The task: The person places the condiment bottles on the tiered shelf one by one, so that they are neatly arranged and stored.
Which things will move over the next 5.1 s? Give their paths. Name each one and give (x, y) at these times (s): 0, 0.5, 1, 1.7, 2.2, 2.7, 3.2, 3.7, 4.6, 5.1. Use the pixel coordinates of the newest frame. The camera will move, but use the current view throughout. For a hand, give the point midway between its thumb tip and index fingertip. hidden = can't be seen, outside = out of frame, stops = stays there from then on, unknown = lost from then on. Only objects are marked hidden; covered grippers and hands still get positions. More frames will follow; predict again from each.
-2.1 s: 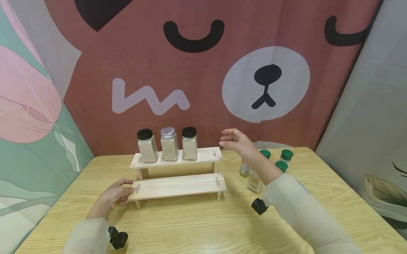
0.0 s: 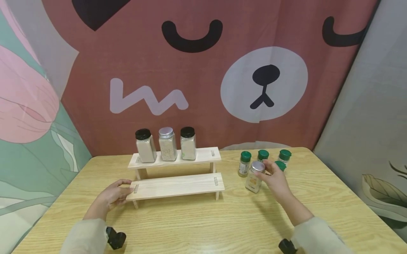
square glass spice jar with silver lid and yellow label: (255, 177) (255, 177) (255, 177) (255, 176) (252, 171) (243, 161) (234, 149) (223, 145) (210, 143) (209, 142)
right hand: (262, 166) (259, 167) (259, 168) (258, 165) (254, 159) (246, 149) (236, 138) (225, 134) (209, 133) (209, 132)

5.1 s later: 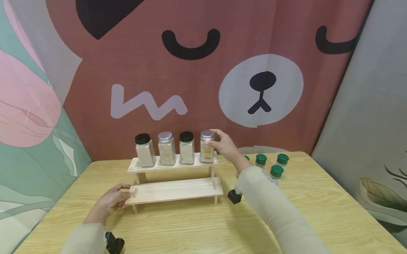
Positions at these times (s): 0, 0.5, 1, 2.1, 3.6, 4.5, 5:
right hand: (207, 137) (207, 136) (209, 135) (248, 145) (286, 168) (278, 170) (277, 168)

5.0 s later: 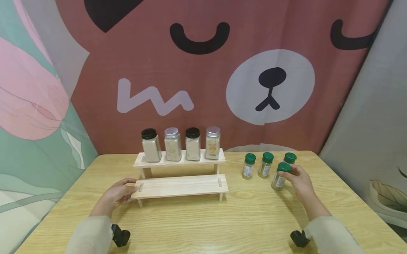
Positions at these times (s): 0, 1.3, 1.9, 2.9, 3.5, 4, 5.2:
green-capped bottle of brown spice: (281, 176) (256, 174) (233, 168) (198, 169) (178, 171) (166, 175) (151, 177)
right hand: (285, 167) (260, 166) (237, 159) (200, 158) (179, 159) (166, 165) (148, 168)

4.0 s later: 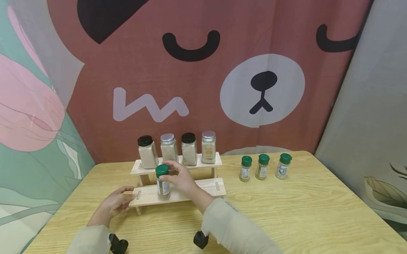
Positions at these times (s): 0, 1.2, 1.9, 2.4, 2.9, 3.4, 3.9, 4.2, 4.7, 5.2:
green-capped bottle of brown spice: (163, 181) (148, 184) stops
right hand: (162, 171) (145, 175) (147, 174) (158, 175) (174, 180) (200, 182) (236, 178) (255, 176) (278, 173) (287, 168)

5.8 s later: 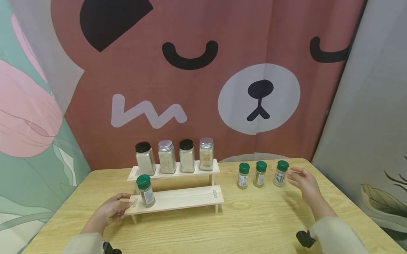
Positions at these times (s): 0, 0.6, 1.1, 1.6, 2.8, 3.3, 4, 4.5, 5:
green-capped spice bottle with blue and white label: (280, 173) (280, 173) (279, 172) (284, 173) (243, 181) (212, 182) (187, 189) (176, 189) (168, 188)
right hand: (291, 169) (289, 165) (285, 163) (289, 164) (249, 172) (215, 175) (189, 180) (177, 179) (168, 179)

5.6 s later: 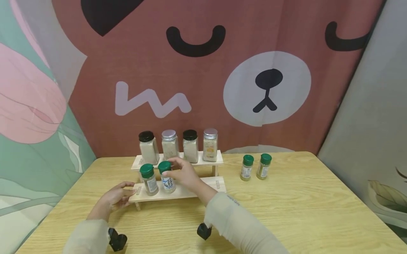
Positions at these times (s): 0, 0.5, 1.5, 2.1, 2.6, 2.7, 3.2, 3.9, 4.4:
right hand: (165, 168) (166, 168) (191, 169) (213, 170) (242, 173) (249, 173) (270, 168) (273, 159) (267, 157)

